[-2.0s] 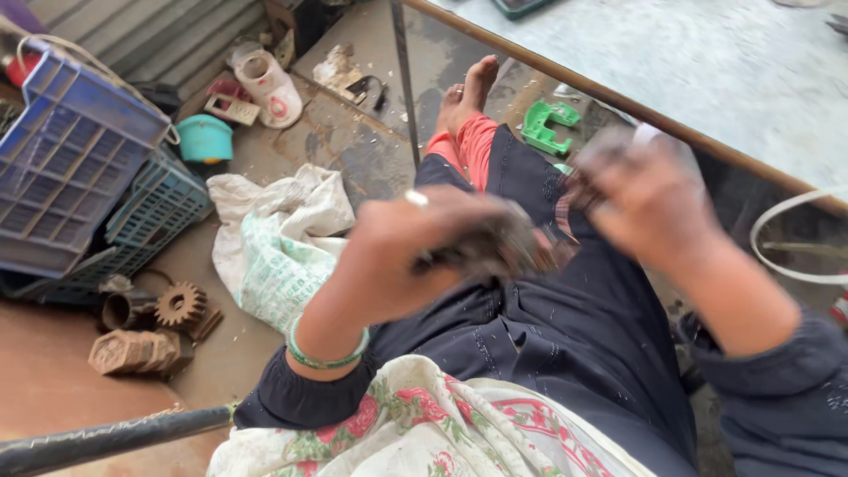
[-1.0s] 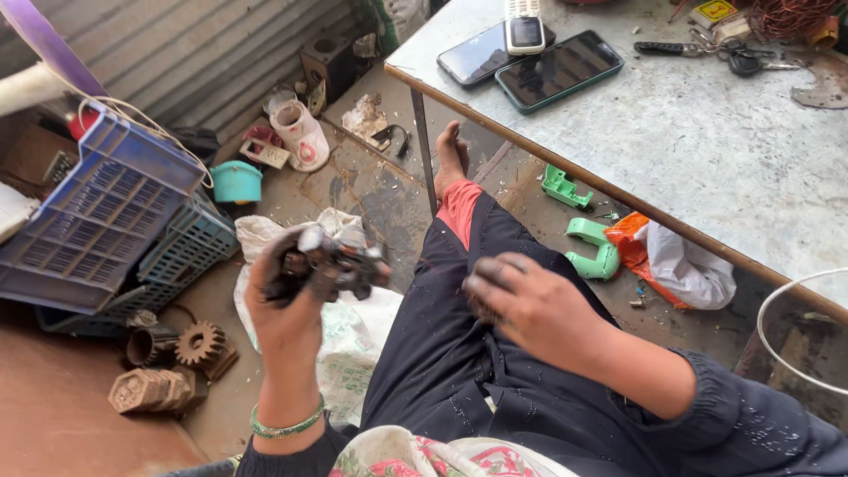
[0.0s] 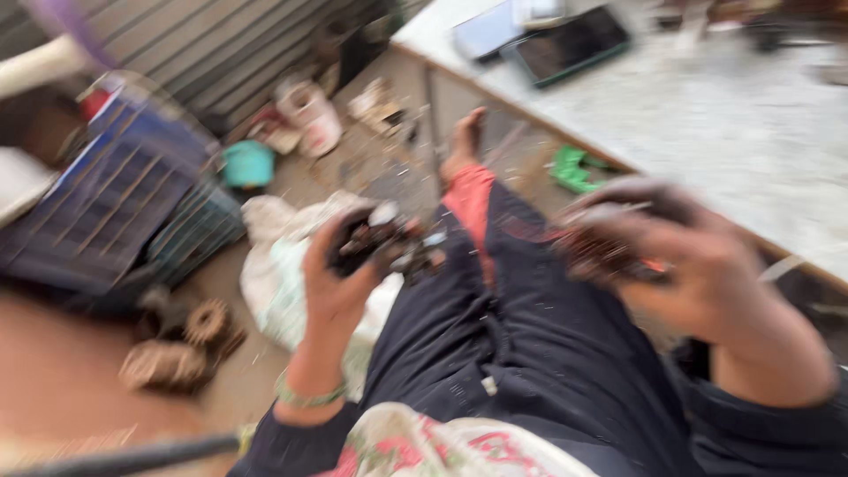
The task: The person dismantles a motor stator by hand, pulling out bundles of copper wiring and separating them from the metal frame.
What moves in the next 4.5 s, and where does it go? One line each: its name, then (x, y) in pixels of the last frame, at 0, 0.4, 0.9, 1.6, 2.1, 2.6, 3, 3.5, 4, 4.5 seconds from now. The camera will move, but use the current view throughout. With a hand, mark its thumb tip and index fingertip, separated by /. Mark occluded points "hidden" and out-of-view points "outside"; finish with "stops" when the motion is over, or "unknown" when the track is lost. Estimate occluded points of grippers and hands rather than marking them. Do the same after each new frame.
dark metal motor stator: (390, 246) (466, 285) (427, 255) (416, 239) (416, 238) (434, 244) (431, 252) (410, 237) (398, 244) (414, 250)
ball of copper wire: (603, 249) (536, 296) (631, 132) (556, 204) (517, 230) (556, 202) (586, 201) (483, 243) (465, 268) (467, 260)
left hand: (390, 254)/(371, 213) (480, 300)/(496, 255) (427, 262)/(417, 225) (415, 244)/(404, 213) (417, 249)/(400, 220) (432, 251)/(431, 217) (429, 262)/(431, 229) (414, 248)/(411, 217) (399, 254)/(393, 226) (405, 260)/(403, 242)
right hand: (578, 272)/(573, 217) (529, 341)/(513, 299) (602, 161)/(631, 107) (563, 205)/(569, 176) (500, 246)/(515, 208) (575, 212)/(564, 166) (553, 207)/(593, 175) (510, 229)/(486, 207) (439, 286)/(453, 255) (446, 280)/(462, 240)

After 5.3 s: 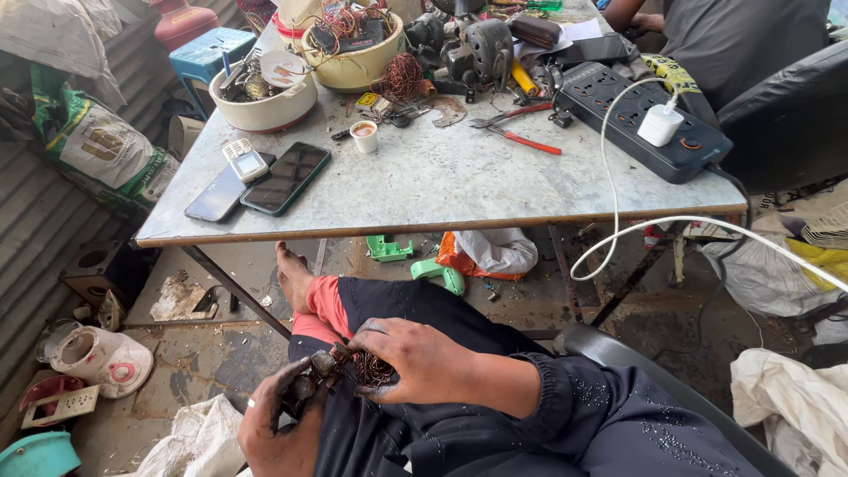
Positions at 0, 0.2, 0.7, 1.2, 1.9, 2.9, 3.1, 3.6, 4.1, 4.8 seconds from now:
dark metal motor stator: (314, 378) (318, 378) (336, 373) (348, 377) (329, 378) (350, 357) (353, 355) (391, 341) (369, 332) (379, 326)
ball of copper wire: (374, 368) (382, 365) (395, 351) (403, 345) (388, 350) (410, 336) (417, 335) (439, 302) (437, 317) (444, 319)
left hand: (323, 387)/(300, 363) (324, 392)/(303, 365) (342, 385)/(313, 350) (353, 395)/(336, 369) (323, 375)/(323, 365) (352, 354)/(344, 350) (349, 350)/(340, 344) (368, 332)/(379, 333) (372, 328)/(364, 325) (382, 329)/(369, 318)
right hand: (362, 394)/(353, 350) (373, 396)/(360, 349) (391, 381)/(374, 335) (414, 376)/(371, 338) (399, 388)/(350, 340) (419, 364)/(384, 337) (429, 365)/(391, 333) (445, 326)/(417, 303) (440, 350)/(400, 293) (444, 334)/(428, 321)

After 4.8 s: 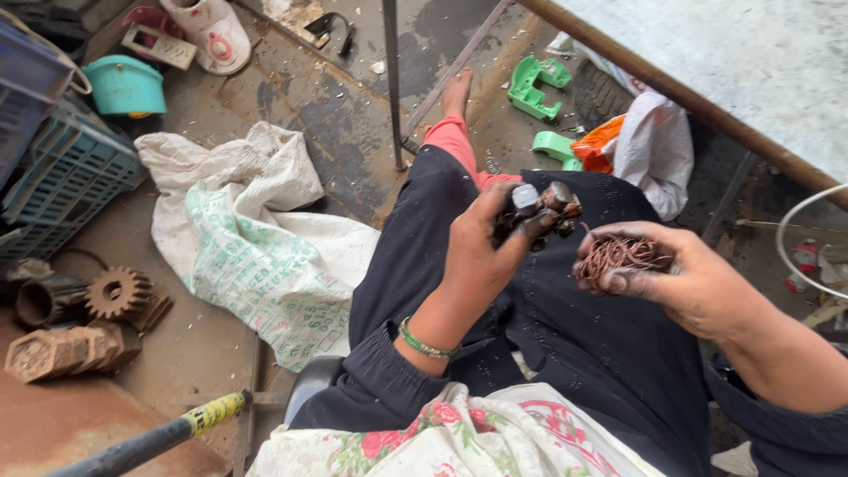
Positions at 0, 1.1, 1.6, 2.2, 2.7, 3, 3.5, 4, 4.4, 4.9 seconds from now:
dark metal motor stator: (537, 215) (504, 234) (536, 232) (551, 224) (543, 223) (531, 216) (538, 229) (532, 226) (497, 195) (483, 188)
ball of copper wire: (620, 261) (596, 264) (677, 244) (710, 202) (838, 143) (770, 170) (797, 162) (736, 211) (626, 217) (625, 220)
left hand: (540, 222)/(528, 196) (510, 229)/(501, 215) (525, 204)/(539, 194) (529, 191)/(542, 206) (535, 199)/(543, 190) (519, 196)/(522, 185) (538, 216)/(526, 200) (533, 209)/(528, 199) (500, 187)/(489, 169) (506, 190)/(487, 171)
right hand: (612, 280)/(590, 245) (573, 296)/(581, 233) (684, 254)/(646, 214) (761, 193)/(696, 184) (804, 159)/(829, 122) (726, 177)/(773, 120) (747, 177)/(772, 140) (815, 194)/(734, 196) (676, 172)/(613, 207) (686, 180)/(629, 200)

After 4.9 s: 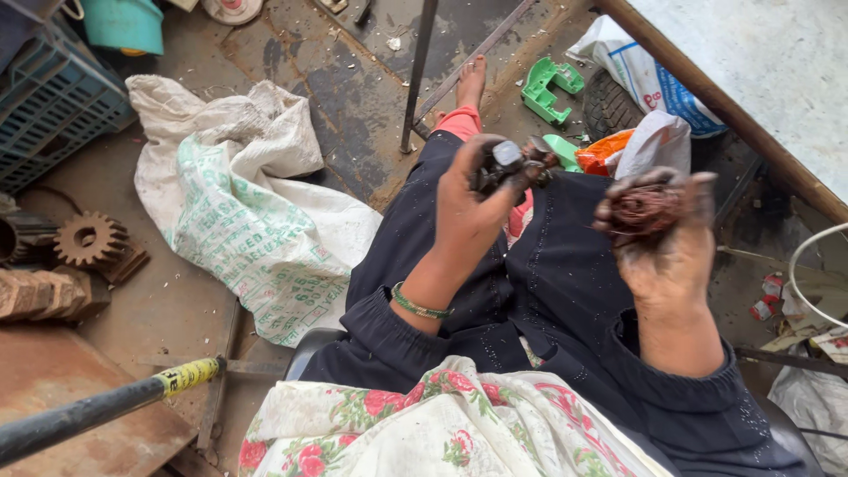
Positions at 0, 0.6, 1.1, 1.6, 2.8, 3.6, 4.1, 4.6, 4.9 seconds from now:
dark metal motor stator: (513, 168) (487, 147) (484, 149) (480, 152) (482, 149) (479, 160) (443, 148) (455, 143) (453, 141)
ball of copper wire: (645, 215) (558, 248) (579, 246) (613, 251) (685, 252) (747, 224) (704, 227) (585, 316) (573, 335)
left hand: (536, 172)/(519, 151) (503, 153)/(482, 138) (504, 151)/(486, 132) (493, 142)/(477, 130) (492, 148)/(475, 126) (499, 162)/(484, 138) (462, 140)/(444, 131) (468, 140)/(448, 125) (470, 138)/(446, 124)
right hand: (713, 179)/(652, 196) (584, 226)/(544, 205) (566, 242)/(555, 232) (594, 244)/(592, 231) (677, 236)/(680, 233) (837, 195)/(753, 195) (715, 261)/(723, 186) (597, 340)/(576, 257) (605, 361)/(549, 293)

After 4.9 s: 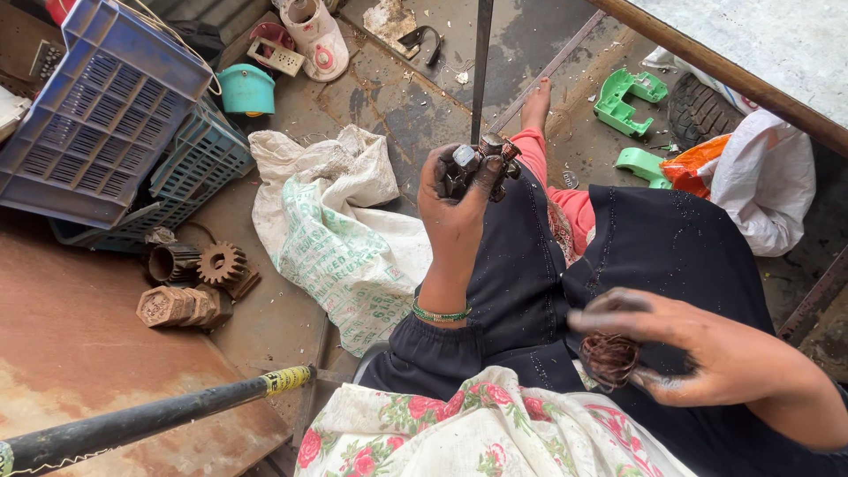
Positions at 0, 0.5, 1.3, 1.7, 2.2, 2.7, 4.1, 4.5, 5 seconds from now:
dark metal motor stator: (478, 168) (521, 179) (545, 219) (549, 216) (575, 235) (587, 229) (634, 245) (631, 245) (607, 236)
ball of copper wire: (610, 356) (769, 268) (633, 291) (635, 288) (695, 270) (684, 309) (811, 285) (828, 291) (802, 290)
left hand: (493, 164)/(472, 153) (531, 180)/(513, 153) (550, 213)/(539, 189) (562, 214)/(549, 193) (595, 249)/(586, 205) (603, 239)/(583, 201) (597, 217)/(631, 217) (593, 211)/(624, 210) (589, 221)/(602, 209)
right hand: (647, 385)/(581, 312) (708, 306)/(779, 242) (608, 314)/(615, 278) (636, 294)/(620, 262) (739, 259)/(723, 254) (731, 329)/(725, 305) (727, 270)/(810, 237) outside/(829, 266) outside/(818, 276)

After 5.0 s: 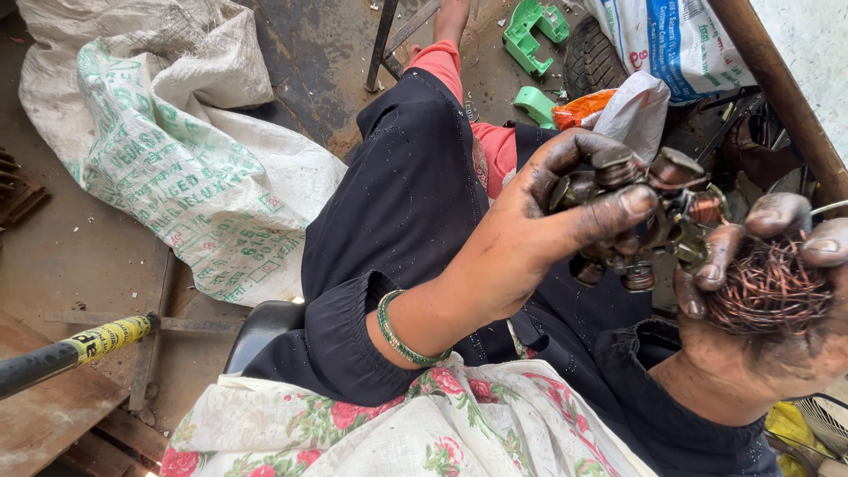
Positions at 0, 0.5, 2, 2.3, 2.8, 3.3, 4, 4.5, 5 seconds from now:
dark metal motor stator: (644, 220) (635, 200) (568, 201) (554, 169) (515, 137) (517, 142) (516, 148) (534, 151) (549, 157)
ball of copper wire: (767, 286) (750, 285) (662, 281) (640, 248) (619, 264) (636, 274) (665, 280) (683, 317) (687, 294)
left hand: (635, 199)/(633, 182) (646, 226)/(620, 185) (596, 229)/(583, 171) (574, 186)/(560, 137) (555, 149)/(523, 99) (550, 141)/(516, 107) (544, 152)/(512, 120) (571, 141)/(540, 127) (546, 112)/(540, 110)
right hand: (834, 278)/(785, 274) (843, 271)/(769, 264) (670, 268)/(659, 259) (629, 230)/(647, 205) (608, 244)/(595, 233) (636, 240)/(648, 236) (672, 246)/(683, 244) (695, 280)/(699, 241) (694, 270)/(671, 242)

